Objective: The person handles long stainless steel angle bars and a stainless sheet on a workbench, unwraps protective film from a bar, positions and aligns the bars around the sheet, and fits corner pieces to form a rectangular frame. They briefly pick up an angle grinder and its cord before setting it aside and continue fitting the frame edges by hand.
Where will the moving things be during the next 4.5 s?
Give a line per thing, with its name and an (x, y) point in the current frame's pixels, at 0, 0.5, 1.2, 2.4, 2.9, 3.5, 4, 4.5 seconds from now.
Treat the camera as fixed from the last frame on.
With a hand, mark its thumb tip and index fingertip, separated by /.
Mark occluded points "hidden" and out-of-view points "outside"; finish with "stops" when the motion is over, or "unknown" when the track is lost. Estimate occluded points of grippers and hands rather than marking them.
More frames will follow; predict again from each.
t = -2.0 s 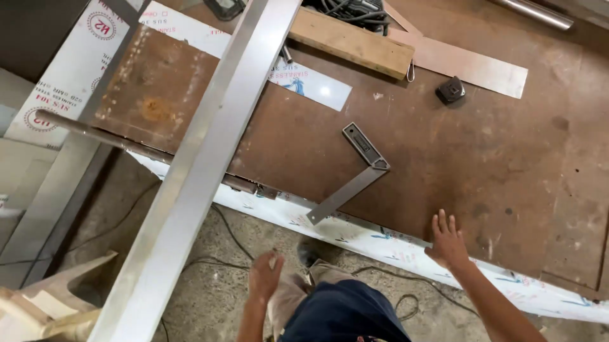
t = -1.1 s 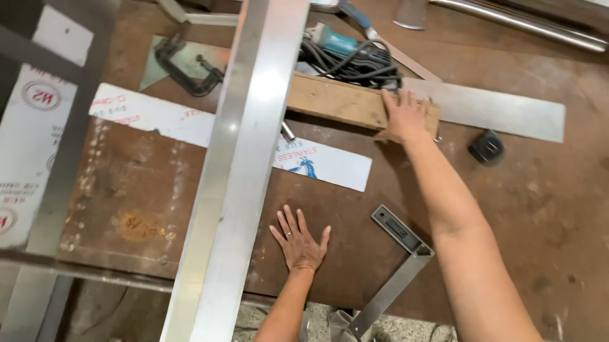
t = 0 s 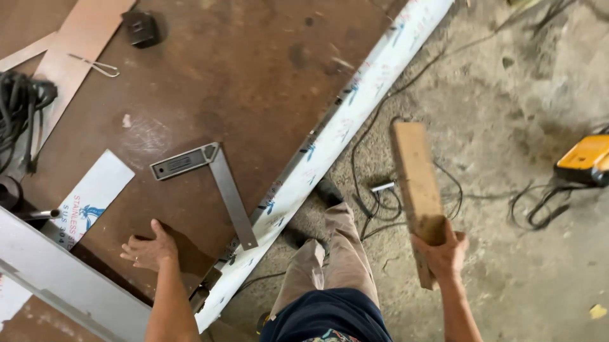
wooden block: (419, 195) (308, 199) hidden hidden hidden hidden hidden hidden
steel strip with printed white film: (65, 226) (65, 226) (65, 226) (58, 206) (57, 102) outside outside outside
black tape measure: (141, 28) (141, 28) (141, 28) (141, 28) (141, 28) (141, 28) (96, 19) (74, 35)
metal scriber with loop handle: (95, 65) (95, 65) (95, 65) (95, 65) (95, 65) (95, 65) (95, 65) (76, 48)
left hand: (157, 220)/(131, 237) (160, 220)/(133, 231) (148, 220)/(121, 234) (147, 206)/(125, 215) (153, 204)/(129, 216) (160, 206)/(133, 218) (156, 206)/(129, 218) (154, 204)/(129, 216)
right hand: (411, 240)/(443, 218) (293, 184)/(303, 165) (105, 202)/(86, 181) (107, 133)/(122, 103) unknown

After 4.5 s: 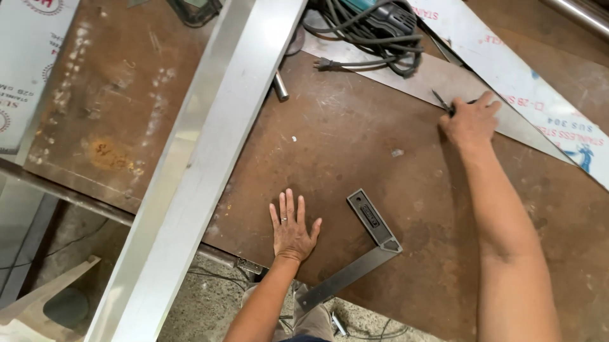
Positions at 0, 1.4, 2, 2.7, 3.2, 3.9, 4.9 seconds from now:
black tape measure: (461, 107) (482, 92) hidden hidden hidden hidden hidden
teal angle grinder with wrapped cord: (369, 25) (398, 123) outside outside outside outside outside
left hand: (319, 219)/(299, 194) (329, 206)/(309, 179) (284, 305)/(296, 279) outside outside outside outside
right hand: (445, 117)/(458, 103) (404, 151)/(403, 135) outside outside (195, 309)/(209, 302) outside outside

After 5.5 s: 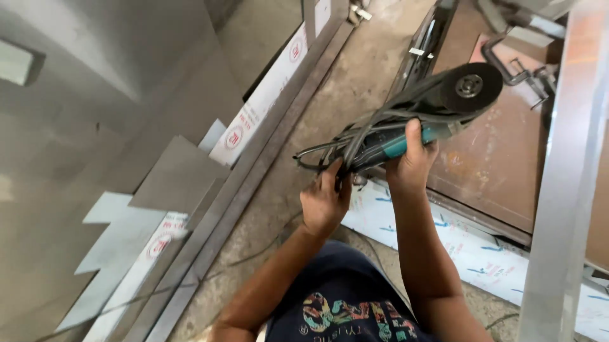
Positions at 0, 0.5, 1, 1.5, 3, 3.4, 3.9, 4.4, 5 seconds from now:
teal angle grinder with wrapped cord: (404, 128) (411, 119) (395, 101) (406, 50) (454, 11) outside (479, 4) (495, 13) (474, 37)
left hand: (348, 172)/(339, 155) (337, 171)/(323, 171) (326, 103)/(325, 95) (314, 32)/(319, 15) outside outside outside outside (385, 14)/(401, 11)
right hand: (411, 121)/(412, 106) (436, 109)/(426, 94) (430, 75)/(410, 72) (440, 27)/(423, 26) (498, 17)/(483, 16) outside/(498, 7) (501, 14)/(505, 27) (521, 49)/(517, 55) (513, 35)/(505, 35)

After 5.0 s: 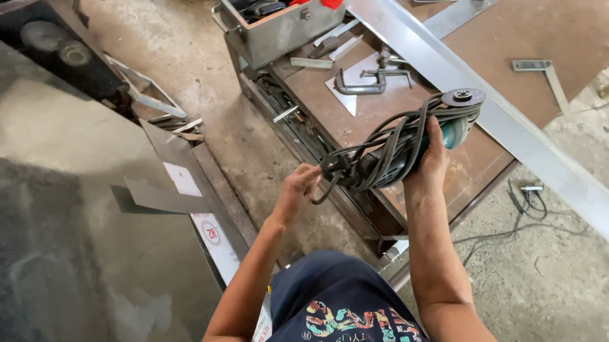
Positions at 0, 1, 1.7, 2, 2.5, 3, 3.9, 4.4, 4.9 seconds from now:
teal angle grinder with wrapped cord: (407, 143) (255, 79) (192, 41) (154, 15) (281, 41) outside hidden hidden hidden
left hand: (315, 179)/(326, 168) (243, 97)/(228, 87) (211, 48)/(190, 37) (164, 13)/(152, 12) (263, 41)/(267, 40) outside/(292, 9) outside (188, 93)/(183, 112) (293, 247)/(303, 242)
right hand: (436, 121)/(421, 118) (253, 83)/(255, 61) (197, 36)/(189, 27) outside/(152, 2) outside outside outside/(283, 9) (183, 163)/(189, 179) (258, 290)/(253, 301)

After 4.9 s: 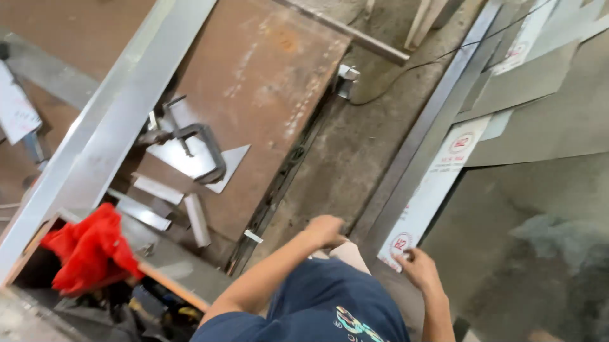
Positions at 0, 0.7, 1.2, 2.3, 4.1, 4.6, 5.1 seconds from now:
long stainless steel angle bar: (114, 105) (114, 105) (114, 105) (114, 105) (227, 64) (210, 48) (188, 3)
left hand: (345, 240)/(337, 231) (394, 131)/(385, 137) (393, 107)/(384, 124) (385, 144)/(384, 153) (230, 35)/(226, 42) outside/(209, 4) outside
right hand: (394, 253)/(404, 250) (458, 151)/(463, 149) (486, 100)/(489, 99) outside unknown

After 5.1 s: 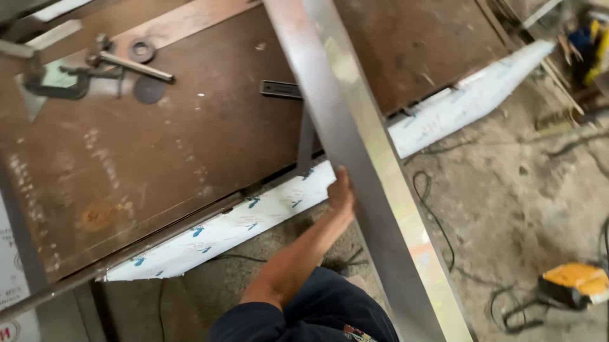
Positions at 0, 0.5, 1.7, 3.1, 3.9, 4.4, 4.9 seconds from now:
long stainless steel angle bar: (360, 157) (362, 112) outside stops
metal try square: (300, 98) (300, 98) (239, 105) outside stops
thin dark cutting disc: (149, 89) (149, 89) (149, 89) (149, 89) outside hidden hidden
left hand: (341, 167)/(345, 189) (353, 125)/(367, 135) (248, 133)/(234, 147) outside (5, 57)/(9, 65) (136, 43)/(103, 32) (103, 52)/(37, 57)
right hand: (478, 304)/(469, 310) (434, 156)/(439, 171) (226, 61)/(231, 50) (226, 76)/(233, 53) (235, 84)/(242, 62) stops

